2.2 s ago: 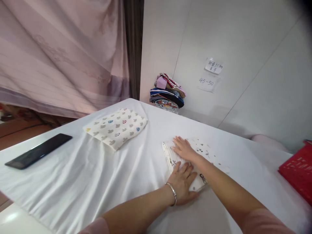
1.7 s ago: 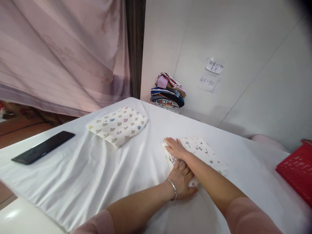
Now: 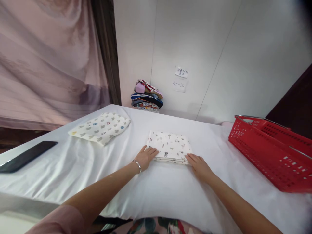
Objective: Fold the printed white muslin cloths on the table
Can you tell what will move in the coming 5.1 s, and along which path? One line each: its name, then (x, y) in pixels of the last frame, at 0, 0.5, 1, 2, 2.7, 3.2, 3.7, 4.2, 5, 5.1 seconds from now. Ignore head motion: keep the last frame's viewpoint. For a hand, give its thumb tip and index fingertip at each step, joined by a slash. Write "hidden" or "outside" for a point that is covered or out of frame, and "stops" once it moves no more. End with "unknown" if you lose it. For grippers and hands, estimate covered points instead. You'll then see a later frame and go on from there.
white muslin cloth with flamingo and cactus print: (168, 147) (168, 146) (168, 145) (177, 159) (172, 162) (171, 161) stops
left hand: (147, 158)/(159, 152) (163, 164)/(167, 152) (162, 155)/(169, 145) (163, 138)/(175, 128) (160, 140)/(161, 138) (158, 143)/(158, 141) (158, 144)/(155, 141) (156, 139)/(154, 139) (155, 137)/(155, 139) (158, 138)/(158, 137)
right hand: (197, 166)/(186, 157) (195, 158)/(186, 150) (195, 159)/(185, 149) (207, 137)/(201, 125) (185, 142)/(180, 138) (179, 142)/(177, 142) (179, 142)/(178, 143) (179, 141)/(177, 140) (176, 140)/(175, 141) (176, 140)/(175, 141)

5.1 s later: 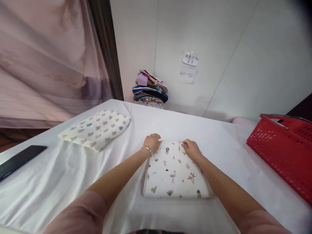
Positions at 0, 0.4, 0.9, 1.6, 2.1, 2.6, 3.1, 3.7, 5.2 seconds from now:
left hand: (162, 142)/(162, 140) (171, 154)/(167, 142) unknown
right hand: (183, 144)/(182, 144) (180, 150)/(178, 143) unknown

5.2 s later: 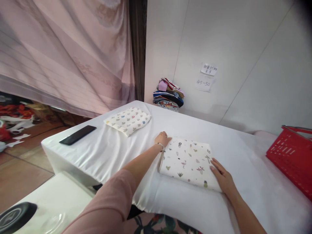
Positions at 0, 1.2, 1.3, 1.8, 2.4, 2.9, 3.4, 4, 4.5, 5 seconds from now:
left hand: (170, 138)/(167, 137) (168, 135)/(168, 136) (167, 136)/(168, 136) (172, 137)/(172, 133) (179, 148)/(176, 140) (178, 149)/(176, 140) (176, 146)/(177, 138) unknown
right hand: (212, 167)/(211, 162) (212, 167)/(210, 162) (212, 167)/(210, 162) (211, 167)/(210, 162) (211, 167)/(210, 161) (182, 149)/(181, 141) (176, 145)/(176, 139) (203, 151)/(203, 145) (212, 169)/(212, 161) (216, 176)/(216, 167)

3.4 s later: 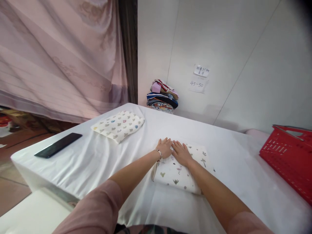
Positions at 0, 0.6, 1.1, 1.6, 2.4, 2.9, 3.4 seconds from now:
white muslin cloth with flamingo and cactus print: (183, 166) (185, 168) (183, 167) (182, 166) (198, 165) (197, 166) (202, 162)
right hand: (171, 151)/(171, 144) (199, 155)/(199, 148) (209, 174)/(208, 165) (213, 182)/(213, 172) (217, 145)/(221, 141) (214, 161)/(221, 155) (214, 153)/(219, 148)

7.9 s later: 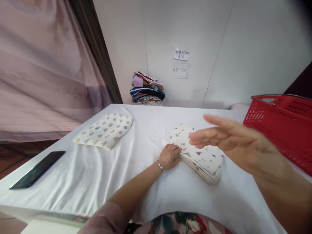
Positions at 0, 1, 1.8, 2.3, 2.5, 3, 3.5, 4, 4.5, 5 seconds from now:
white muslin cloth with flamingo and cactus print: (195, 153) (180, 146) (178, 143) (176, 136) stops
left hand: (181, 159)/(183, 150) (156, 146)/(156, 143) (158, 128)/(156, 125) (161, 133)/(160, 129) (171, 144)/(171, 142) (172, 144)/(174, 145) (172, 144)/(174, 145) (173, 147)/(174, 146) stops
right hand: (220, 149)/(207, 132) (203, 170)/(192, 162) (195, 134)/(198, 126) (193, 135)/(192, 130) (187, 145)/(183, 144) (193, 144)/(188, 144) (196, 145)/(190, 142) (196, 148)/(191, 146) (195, 148)/(191, 147) (202, 142)/(200, 143)

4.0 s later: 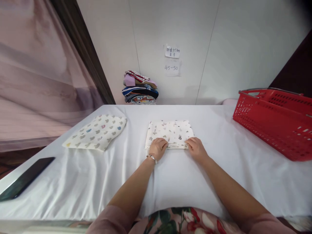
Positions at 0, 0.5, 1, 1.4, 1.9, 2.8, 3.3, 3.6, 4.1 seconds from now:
left hand: (167, 144)/(169, 144) (168, 144)/(169, 144) (168, 144)/(168, 145) (167, 143)/(168, 145) (167, 143)/(168, 145) (149, 137)/(149, 141) (148, 149)/(148, 143) (151, 148)/(146, 146) (149, 145)/(148, 144)
right hand: (190, 144)/(184, 143) (189, 144)/(184, 143) (195, 138)/(193, 139) (195, 141)/(195, 142) (197, 142)/(196, 144) (175, 146)/(174, 138) stops

